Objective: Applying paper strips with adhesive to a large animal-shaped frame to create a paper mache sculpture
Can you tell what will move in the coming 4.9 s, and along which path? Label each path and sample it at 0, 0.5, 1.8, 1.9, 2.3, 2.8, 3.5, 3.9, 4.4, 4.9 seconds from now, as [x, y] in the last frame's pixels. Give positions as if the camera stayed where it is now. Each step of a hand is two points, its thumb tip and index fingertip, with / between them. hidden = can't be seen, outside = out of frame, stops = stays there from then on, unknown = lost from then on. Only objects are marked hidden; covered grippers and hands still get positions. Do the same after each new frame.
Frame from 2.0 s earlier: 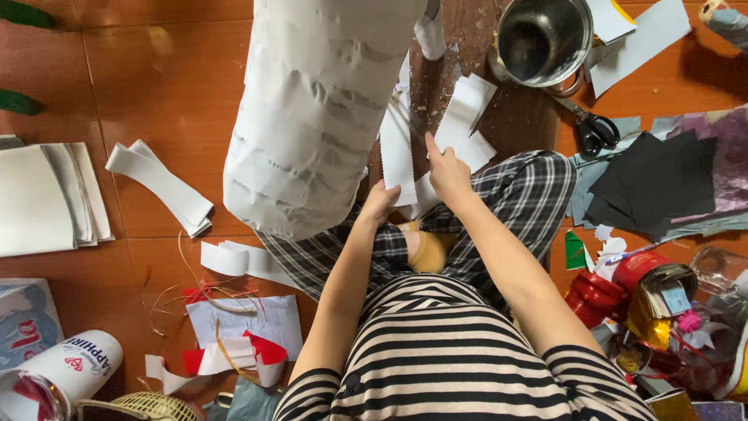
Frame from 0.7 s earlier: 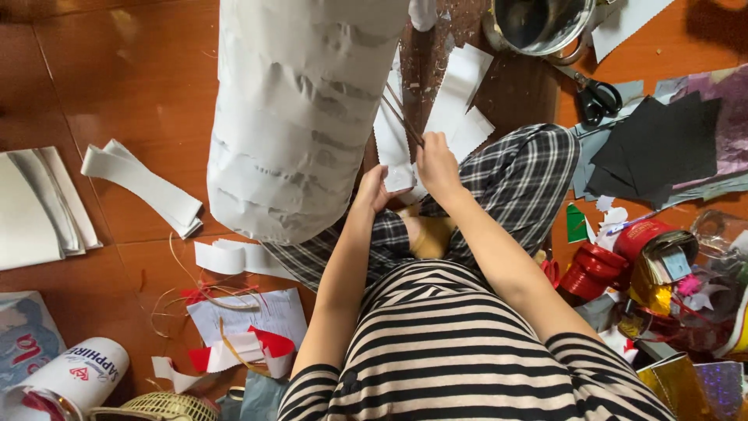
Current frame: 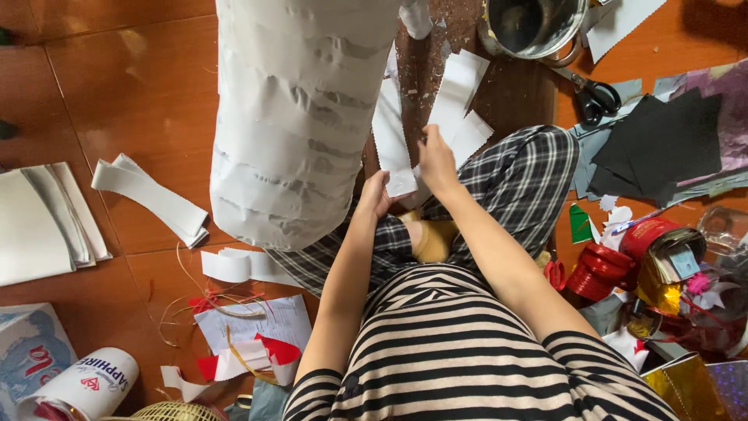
white paper strip with serrated edge: [392, 140] [391, 137] [430, 124] [441, 113] [439, 150] [436, 135] [420, 124] [429, 125] [414, 125] [365, 42]
thin metal glue tongs: [422, 131] [452, 215] [614, 64] stops
left hand: [389, 168]/[392, 169] [388, 165]/[392, 165] [400, 116]/[426, 105] [391, 107]/[400, 91] [423, 156]/[431, 143] [410, 131]/[409, 124] [367, 73]/[358, 35] [409, 124]/[369, 32] [330, 48]/outside outside
right hand: [421, 143]/[422, 132] [460, 229]/[461, 217] [455, 150]/[451, 151] [456, 134]/[454, 131] [459, 164]/[463, 130] [428, 151]/[431, 140] [433, 137]/[422, 114] [437, 131]/[437, 125] [425, 162]/[440, 157] [417, 110]/[409, 9]

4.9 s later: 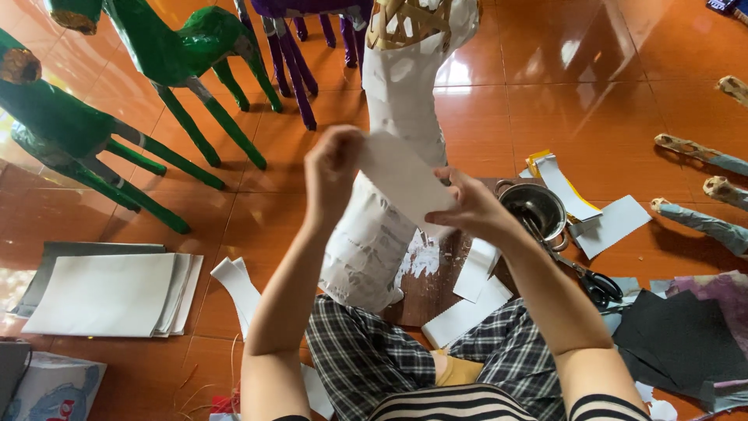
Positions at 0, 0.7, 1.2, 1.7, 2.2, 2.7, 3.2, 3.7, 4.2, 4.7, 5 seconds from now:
white paper strip with serrated edge: [404, 181] [389, 57] [400, 69] [387, 67] [387, 62] [380, 77] [377, 70] [399, 66] [387, 63] [386, 65] [383, 68]
left hand: [360, 139]/[367, 137] [291, 20]/[303, 42] [376, 39]/[380, 24] [470, 52]/[482, 43] [390, 113]/[407, 107] [349, 26]/[372, 28] [336, 23]/[363, 35] [350, 38]/[388, 44] [339, 35]/[373, 39] [328, 39]/[361, 45] [307, 106]/[329, 103]
right hand: [426, 223]/[426, 183] [457, 88]/[453, 88] [445, 83]/[438, 86] [431, 74]/[434, 82] [433, 60]/[436, 80] [417, 74]/[414, 88] [446, 80]/[439, 73] [457, 57]/[494, 37] [455, 83]/[480, 54] [403, 114]/[421, 82] [450, 160]/[453, 137]

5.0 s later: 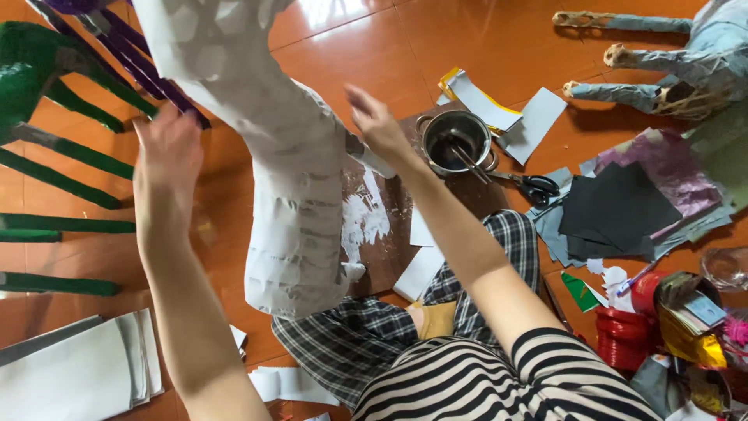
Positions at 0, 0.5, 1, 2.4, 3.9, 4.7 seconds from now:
white paper mache horse on a bamboo frame: [286, 146] [293, 148] [330, 123] [343, 116] [338, 148] [338, 148]
white paper strip with serrated edge: [421, 271] [421, 271] [421, 271] [421, 271] [421, 271] [446, 269]
thin metal glue tongs: [470, 164] [470, 164] [470, 164] [470, 164] [470, 164] [489, 159]
left hand: [138, 128]/[177, 105] [353, 324]/[348, 312] [306, 272]/[296, 252] [342, 220]/[323, 196] [436, 303]/[414, 288] [417, 293]/[417, 275]
right hand: [352, 114]/[346, 85] [369, 180]/[352, 157] [377, 184]/[378, 164] [386, 181]/[391, 163] [431, 254]/[428, 242] [490, 173]/[494, 172]

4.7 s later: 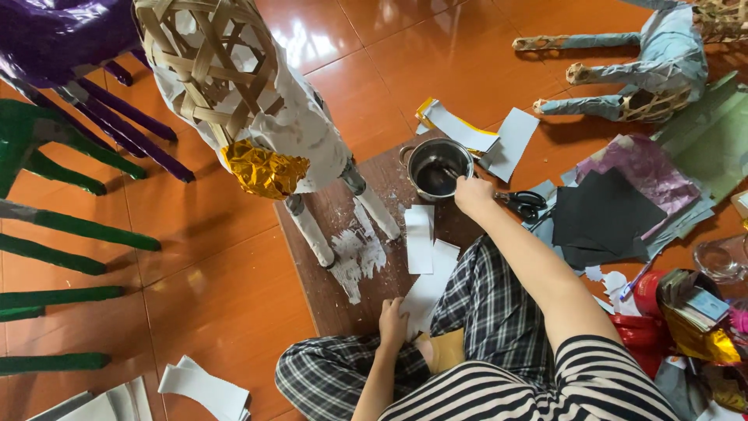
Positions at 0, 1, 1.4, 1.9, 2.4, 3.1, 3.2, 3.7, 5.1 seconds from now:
white paper strip with serrated edge: [429, 289] [360, 268] [363, 271] [363, 269] [360, 269] [359, 270] [359, 270] [363, 266] [375, 275]
thin metal glue tongs: [458, 177] [435, 207] [413, 252] [393, 274] [376, 272] [391, 307] [402, 322] [413, 300] [455, 198]
left hand: [406, 314]/[404, 295] [371, 281]/[363, 280] [376, 287]/[372, 285] [382, 289]/[378, 290] [375, 290]/[376, 291] [369, 292]/[376, 297] [364, 285]/[372, 298] [372, 287]/[376, 284] [365, 269]/[378, 267]
right hand: [462, 188]/[466, 187] [447, 235]/[441, 227] [440, 275]/[432, 268] [419, 294]/[419, 281] [402, 294]/[383, 268] [428, 333]/[415, 313] [430, 345]/[424, 333] [438, 324]/[432, 310] [379, 265]/[373, 267]

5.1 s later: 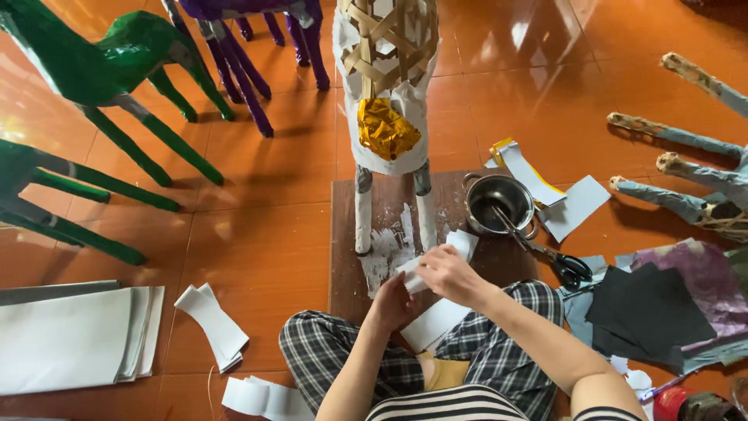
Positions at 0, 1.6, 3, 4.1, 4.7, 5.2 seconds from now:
white paper strip with serrated edge: [418, 271] outside [441, 21] hidden hidden hidden
left hand: [401, 272]/[413, 276] outside [316, 25]/[337, 19] outside outside [312, 46]/[342, 36]
right hand: [421, 269]/[415, 268] outside [460, 27]/[443, 20] [454, 43]/outside [451, 47]/outside [433, 55]/[440, 19]

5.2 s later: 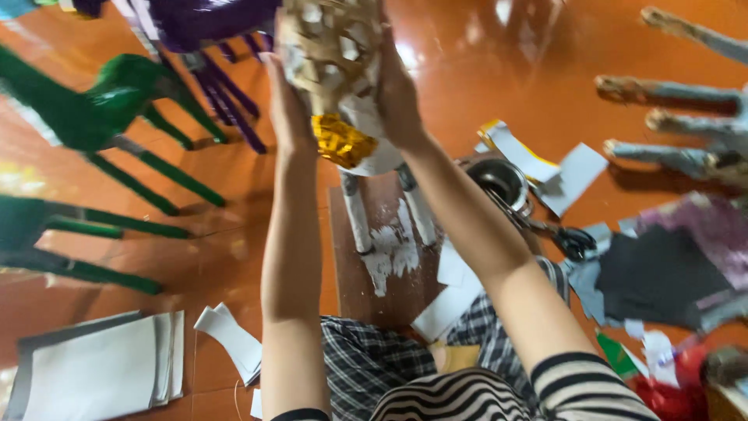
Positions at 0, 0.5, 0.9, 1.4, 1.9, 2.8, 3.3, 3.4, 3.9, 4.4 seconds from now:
red-handled scissors: hidden hidden hidden hidden [591, 392] [588, 395] [540, 293] [475, 246] [392, 157] [402, 138]
left hand: [265, 61]/[297, 46] [257, 63]/[278, 35] [293, 94]/[293, 55] [264, 114]/[289, 77] [265, 162]/[275, 141] [307, 305]/[308, 303] [308, 300]/[306, 288] [300, 266]/[297, 252] [307, 194]/[284, 155] [311, 187]/[293, 151]
right hand: [382, 53]/[384, 17] [381, 54]/[402, 11] [374, 77]/[390, 32] [375, 105]/[368, 73] [396, 181]/[386, 169] [592, 419]/[597, 412] [522, 319]/[529, 301] [456, 263]/[457, 248] [333, 172]/[334, 166] [332, 163]/[338, 151]

